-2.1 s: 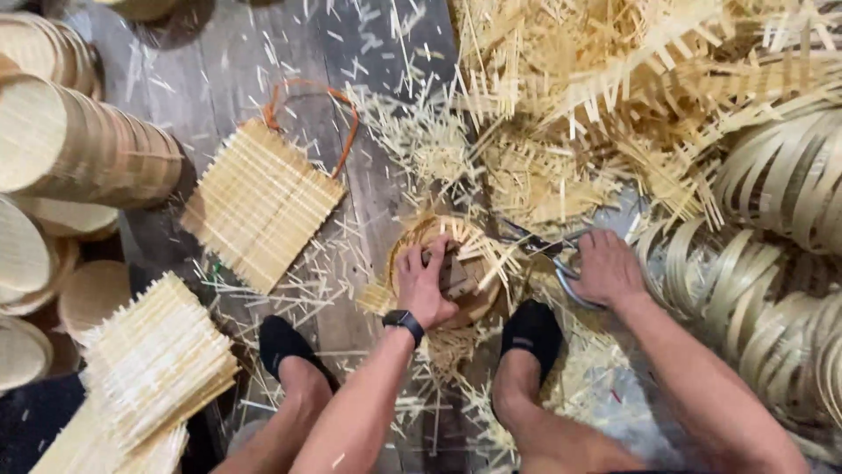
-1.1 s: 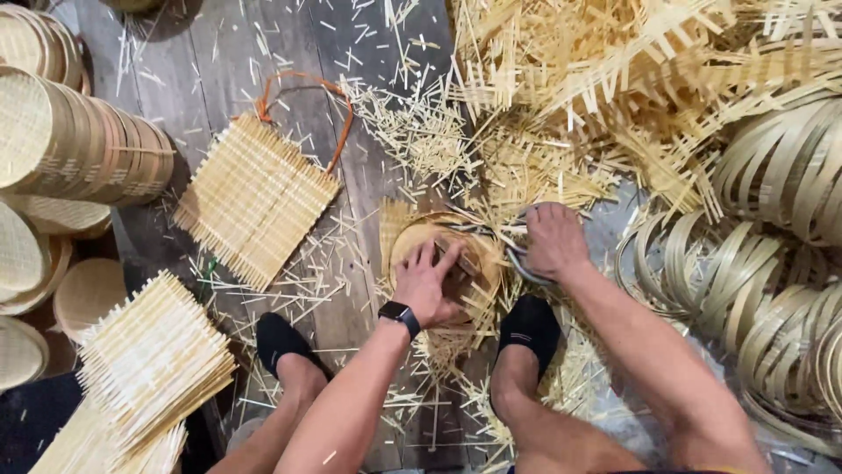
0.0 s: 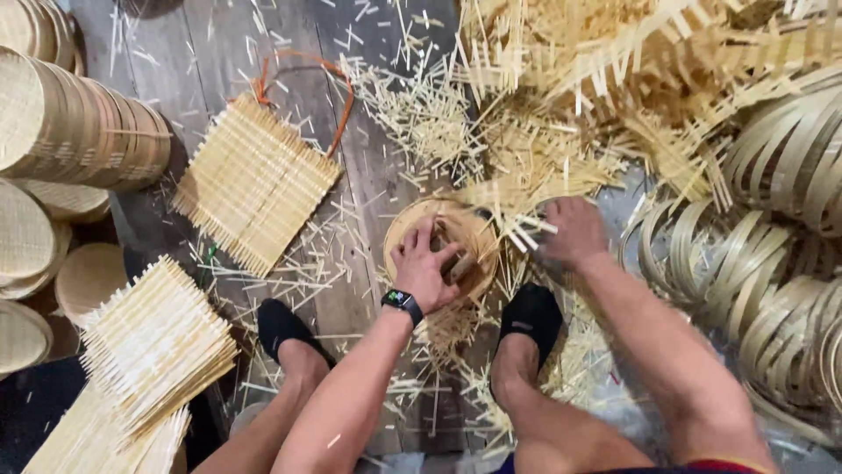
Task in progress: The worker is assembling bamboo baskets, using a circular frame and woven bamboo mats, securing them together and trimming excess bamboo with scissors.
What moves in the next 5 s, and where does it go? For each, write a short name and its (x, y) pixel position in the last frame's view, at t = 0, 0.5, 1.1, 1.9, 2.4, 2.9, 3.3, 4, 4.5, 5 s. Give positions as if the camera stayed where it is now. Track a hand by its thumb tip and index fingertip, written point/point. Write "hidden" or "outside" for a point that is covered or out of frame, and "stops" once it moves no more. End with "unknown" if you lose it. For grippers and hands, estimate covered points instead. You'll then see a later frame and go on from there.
large metal scissors: (524, 230) (509, 224) (561, 144) (608, 286) (547, 165) (534, 218) stops
round wooden mold with block handle: (443, 253) (444, 261) (447, 257) (421, 207) (436, 255) (466, 291) (471, 275) (451, 282) (451, 286) (441, 286)
round woven bamboo basket: (441, 253) (444, 260) (447, 256) (422, 204) (440, 252) (471, 256) (465, 252) (442, 250) (434, 260) (420, 270)
bunch of woven bamboo offcuts: (542, 158) (542, 158) (542, 158) (542, 158) (551, 70) (531, 52) (531, 52) hidden hidden hidden
left hand: (454, 295)/(462, 253) (454, 297)/(455, 230) (446, 300)/(473, 239) (433, 201)/(377, 189) (403, 227)/(370, 219) (444, 251)/(446, 238) (448, 256)/(454, 240) (430, 265)/(437, 248) (435, 263)/(437, 245) (412, 286)/(412, 259)
right hand: (541, 242)/(546, 213) (536, 237)/(544, 219) (565, 189)/(578, 165) (610, 301)/(624, 302) (541, 173)/(565, 181) (491, 259)/(491, 236) (499, 259)/(499, 242) (475, 264)/(470, 252) (470, 261)/(469, 246) (482, 260)/(477, 244)

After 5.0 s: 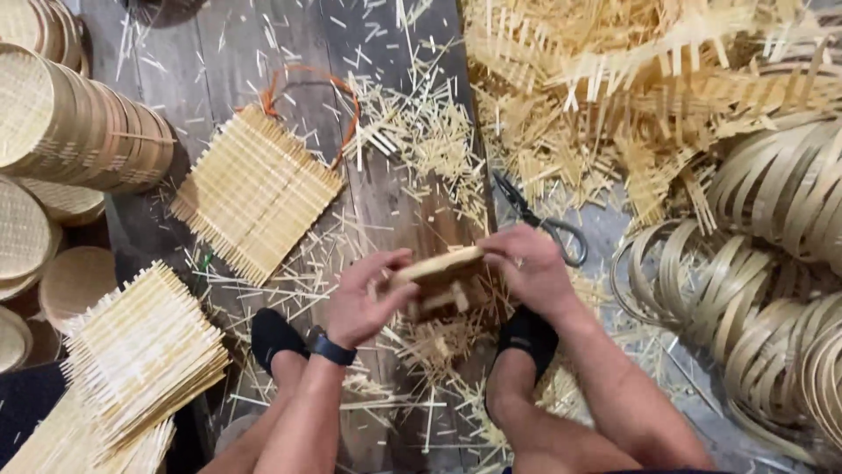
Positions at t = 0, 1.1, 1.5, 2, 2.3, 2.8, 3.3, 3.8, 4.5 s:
round wooden mold with block handle: (442, 283) (431, 252) (438, 247) (566, 259) (536, 266) (491, 275) (437, 255) (428, 245) hidden
round woven bamboo basket: (438, 265) (424, 226) (417, 231) (412, 250) outside outside stops
square woven bamboo mat: (258, 195) (258, 195) (258, 195) (258, 195) (258, 195) (258, 195) (249, 185) (186, 166) (428, 246)
left hand: (411, 282)/(412, 254) (388, 233)/(392, 218) (390, 217)/(397, 213) (365, 245)/(366, 249) (294, 42)/(310, 41) (459, 254)/(478, 271) (312, 230)/(278, 203) (209, 217)/(201, 198) (372, 249)/(368, 250)
right hand: (483, 259)/(479, 242) (411, 274)/(456, 241) (422, 273)/(460, 240) (591, 278)/(601, 247) unknown

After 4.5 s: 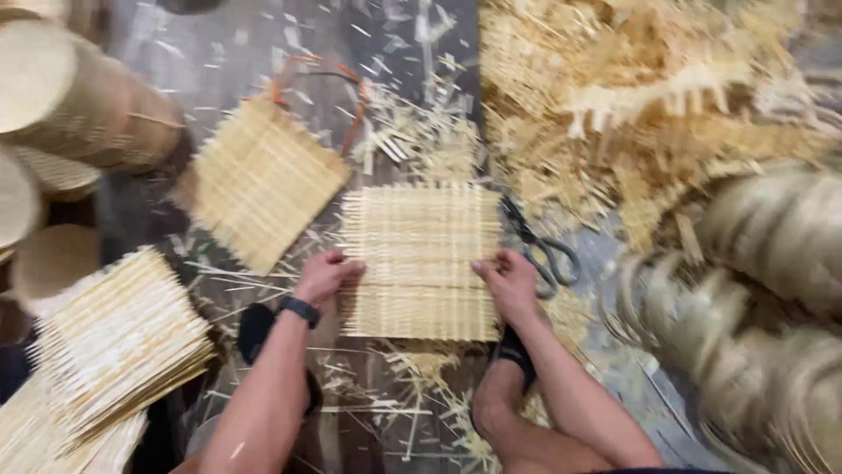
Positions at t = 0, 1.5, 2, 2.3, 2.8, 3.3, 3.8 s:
square woven bamboo mat: (421, 262) (447, 265) stops
thin bamboo hoop: hidden outside (617, 318) (495, 221) (513, 409) (508, 407) (465, 321)
left hand: (360, 265)/(356, 266) (447, 265)/(435, 242) (519, 323)/(530, 317) (526, 327)/(523, 312) (427, 269)/(447, 281) (402, 227)/(425, 295) (295, 207)/(370, 227)
right hand: (475, 265)/(487, 260) outside (618, 352)/(664, 315) (533, 298)/(540, 276) (465, 295)/(482, 281) (440, 296)/(442, 299) (514, 275)/(505, 250)

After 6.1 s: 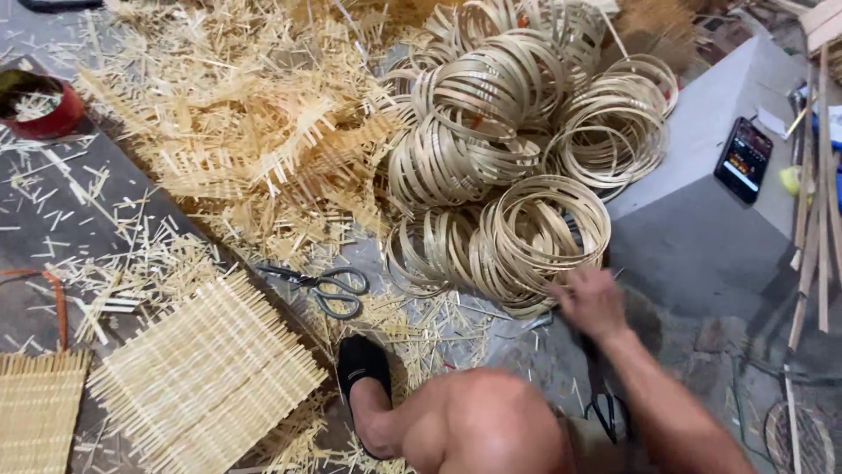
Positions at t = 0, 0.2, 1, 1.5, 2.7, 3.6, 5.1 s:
thin bamboo hoop: (553, 234) (552, 235) (545, 182) (267, 375) (149, 395) (199, 391) (206, 399)
right hand: (553, 283)/(570, 270) (545, 301)/(564, 287) (557, 238)/(565, 228) (189, 374)/(175, 315) (200, 294)/(202, 324) (244, 339)/(246, 329) (259, 345)/(263, 335)

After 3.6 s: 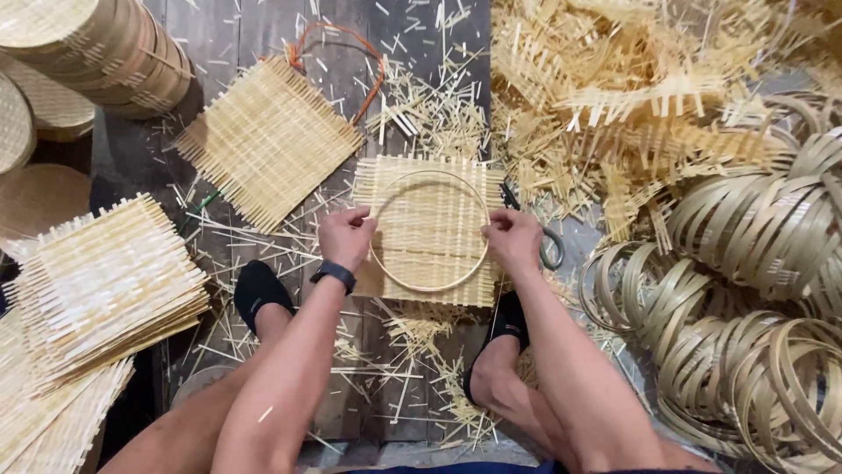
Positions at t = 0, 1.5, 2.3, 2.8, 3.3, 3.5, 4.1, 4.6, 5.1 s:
square woven bamboo mat: (426, 230) (426, 230) (446, 199) (432, 236) (425, 233) (423, 230) (422, 235) (431, 235) (436, 226)
thin bamboo hoop: (430, 232) (422, 237) (440, 210) (432, 236) (425, 233) (423, 230) (421, 237) (431, 238) (436, 229)
left hand: (372, 222)/(367, 213) (370, 226)/(363, 221) (423, 164)/(427, 170) (434, 174)/(431, 178) (425, 176)/(410, 185) (423, 166)/(413, 173) (374, 194)/(370, 201) (411, 193)/(403, 169) (402, 265)/(421, 245)
right hand: (486, 228)/(492, 221) (483, 238)/(490, 234) (395, 277)/(392, 240) (451, 183)/(450, 176) (451, 189)/(456, 194) (457, 163)/(457, 190) (385, 168)/(404, 175) (490, 172)/(498, 175) (546, 273)/(556, 264)

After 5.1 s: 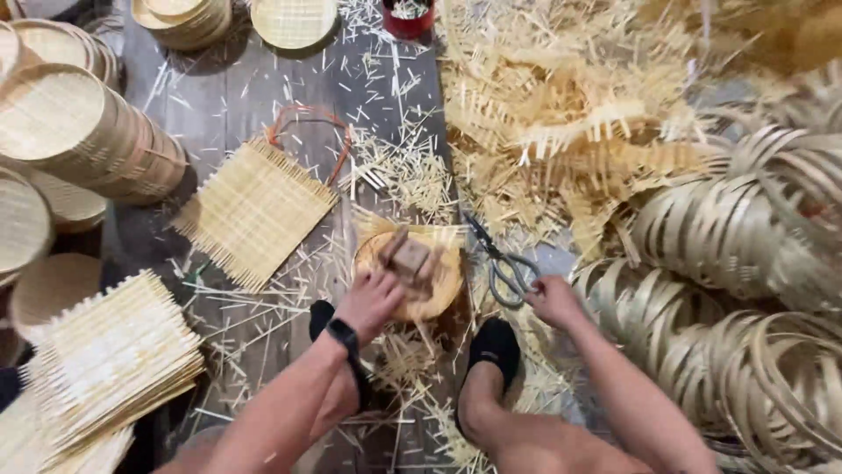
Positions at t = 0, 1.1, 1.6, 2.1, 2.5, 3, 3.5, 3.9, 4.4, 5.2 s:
large metal scissors: (503, 263) (493, 246) (489, 276) (480, 262) (478, 268) (470, 256) (476, 266) (479, 261) (465, 256) (465, 257)
round wooden mold with block handle: (409, 267) (399, 250) (398, 254) (407, 254) (414, 270) (412, 265) (406, 270) (406, 266) (401, 264) (396, 266)
thin bamboo hoop: (409, 270) (398, 251) (396, 255) (405, 255) (414, 270) (412, 265) (405, 270) (404, 266) (401, 264) (395, 266)
left hand: (383, 307)/(397, 287) (416, 300)/(416, 245) (417, 283)/(414, 238) (427, 285)/(417, 238) (416, 295)/(432, 247) (398, 306)/(438, 270) (424, 288)/(407, 246) (410, 297)/(417, 258) (427, 276)/(379, 230) (390, 305)/(409, 244)
right hand: (528, 295)/(538, 285) (458, 261)/(467, 268) (475, 285)/(495, 280) (480, 270)/(498, 258) (478, 268)/(499, 256) (482, 263)/(495, 252) (489, 262)/(501, 254) (487, 256)/(497, 245) (476, 259)/(491, 248) (472, 259)/(483, 245)

